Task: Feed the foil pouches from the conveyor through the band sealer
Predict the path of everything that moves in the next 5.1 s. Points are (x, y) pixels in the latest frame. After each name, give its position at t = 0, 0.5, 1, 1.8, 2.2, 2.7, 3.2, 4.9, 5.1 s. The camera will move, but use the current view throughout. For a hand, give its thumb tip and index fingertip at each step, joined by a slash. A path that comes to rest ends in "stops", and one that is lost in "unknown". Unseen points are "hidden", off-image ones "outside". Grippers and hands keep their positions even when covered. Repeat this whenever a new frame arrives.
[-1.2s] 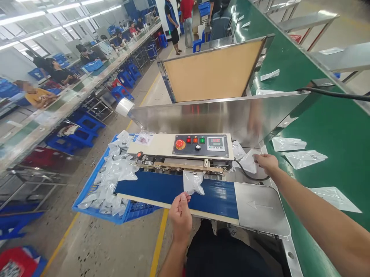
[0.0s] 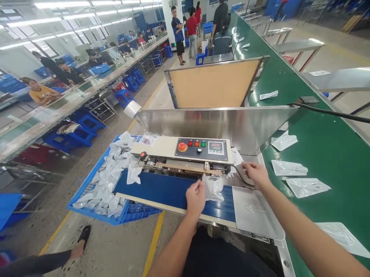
silver foil pouch: (213, 187) (183, 182) (183, 182) (183, 182) hidden hidden hidden hidden hidden
silver foil pouch: (236, 157) (242, 152) (246, 199) (191, 181) (174, 177) (174, 177) (174, 177) hidden hidden
silver foil pouch: hidden hidden hidden hidden (260, 155) (259, 195) (215, 184) (147, 192) hidden
left hand: (204, 181)/(204, 182) (201, 192)/(205, 191) (237, 189)/(240, 200) (183, 193)/(186, 192) (225, 190)/(225, 182) (233, 185)/(236, 195) (199, 177)/(198, 178) (256, 243)/(252, 235) (274, 247)/(269, 234)
right hand: (236, 162)/(238, 166) (245, 154)/(246, 156) (252, 195)/(251, 196) (227, 152)/(228, 154) (252, 166)/(255, 171) (254, 185)/(253, 194) (242, 187)/(238, 192) outside outside

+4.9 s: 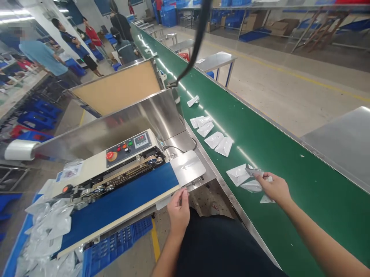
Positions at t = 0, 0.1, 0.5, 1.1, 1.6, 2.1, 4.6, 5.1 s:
silver foil pouch: (253, 172) (229, 173) (170, 176) (154, 174) (128, 190) (128, 190) hidden hidden
silver foil pouch: (252, 185) (233, 187) (184, 189) (171, 178) (167, 176) (169, 170) hidden hidden
silver foil pouch: (267, 199) (253, 196) (219, 189) (206, 174) (210, 176) (208, 174) (156, 182) (156, 182)
left hand: (186, 191)/(188, 188) (193, 185)/(193, 179) (168, 173)/(177, 172) (146, 174)/(153, 180) (160, 177)/(168, 172) (161, 169)/(164, 180) (69, 219)/(76, 210) (56, 234)/(60, 221)
right hand: (253, 173)/(259, 179) (229, 173)/(239, 180) (176, 177)/(182, 176) (166, 165)/(172, 165) (164, 164)/(170, 162) (169, 164)/(177, 165) unknown

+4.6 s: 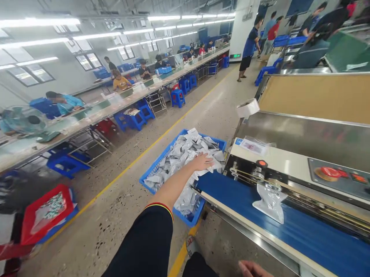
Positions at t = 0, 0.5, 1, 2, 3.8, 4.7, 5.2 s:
left hand: (215, 163)/(213, 159) (186, 158)/(189, 152) (166, 161)/(161, 154) (166, 158)/(166, 152) (183, 219)/(193, 215) outside unknown

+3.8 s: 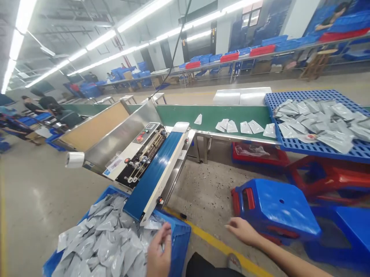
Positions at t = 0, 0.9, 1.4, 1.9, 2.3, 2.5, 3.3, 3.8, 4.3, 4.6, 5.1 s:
silver foil pouch: (246, 128) (246, 128) (246, 128) (263, 124) (260, 117) (234, 112) (175, 131) (169, 138) (160, 144) stops
silver foil pouch: (256, 127) (256, 127) (270, 126) (269, 128) (262, 121) (237, 115) (182, 128) (177, 130) (173, 126) (175, 127) (169, 135)
silver foil pouch: (269, 131) (268, 114) (264, 109) (261, 104) (259, 100) (237, 83) (176, 106) (170, 108) (169, 98) (172, 104) (171, 107)
left hand: (167, 239)/(167, 227) (202, 147)/(201, 150) (226, 120)/(225, 124) (234, 119)/(234, 120) (233, 117)/(234, 119) (229, 116)/(227, 118) (172, 131)/(176, 135) (165, 141)/(166, 145) (173, 127)/(178, 130) (171, 132)/(176, 134) (165, 139)/(166, 143)
right hand: (225, 227)/(228, 232) (270, 120)/(271, 123) (264, 117)/(268, 120) (264, 119)/(270, 122) (261, 116)/(263, 119) (235, 110)/(237, 113) (174, 128)/(177, 128) (171, 130)/(174, 132) (173, 124)/(175, 128) (173, 126)/(177, 127) (171, 128)/(173, 131)

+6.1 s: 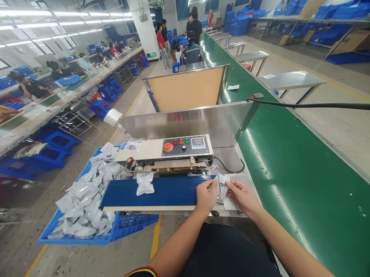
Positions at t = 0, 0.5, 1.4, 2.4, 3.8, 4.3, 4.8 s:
silver foil pouch: (223, 189) (209, 178) hidden hidden hidden hidden hidden
silver foil pouch: hidden hidden outside hidden (255, 231) (211, 199) (210, 201)
silver foil pouch: hidden hidden hidden outside (315, 267) (222, 206) (227, 228)
left hand: (217, 180)/(221, 187) (203, 172)/(205, 177) (270, 224)/(261, 217) unknown
right hand: (225, 181)/(224, 183) (209, 168)/(224, 171) outside unknown

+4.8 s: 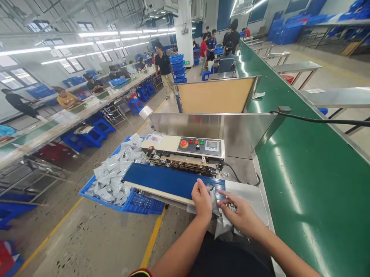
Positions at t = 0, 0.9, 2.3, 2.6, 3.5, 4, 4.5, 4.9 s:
silver foil pouch: (212, 199) (219, 181) (152, 168) (152, 168) hidden hidden hidden hidden
silver foil pouch: (223, 224) (228, 191) (219, 180) (200, 177) (161, 167) (161, 167) hidden hidden
silver foil pouch: hidden (240, 201) (236, 199) (233, 193) (225, 184) (228, 182) (198, 177) (178, 173)
silver foil pouch: hidden (253, 207) (249, 207) (243, 205) (243, 208) (249, 212) (230, 195) (217, 182)
left hand: (198, 179)/(204, 190) (215, 171)/(213, 181) (216, 173)/(212, 184) (200, 178)/(200, 175) (222, 178)/(225, 190) (223, 174)/(217, 185) (193, 172)/(194, 176) (214, 180)/(217, 177)
right hand: (220, 204)/(216, 195) (224, 177)/(231, 184) (227, 177)/(232, 183) (228, 171)/(231, 179) (231, 181)/(231, 187) (234, 181)/(238, 186) unknown

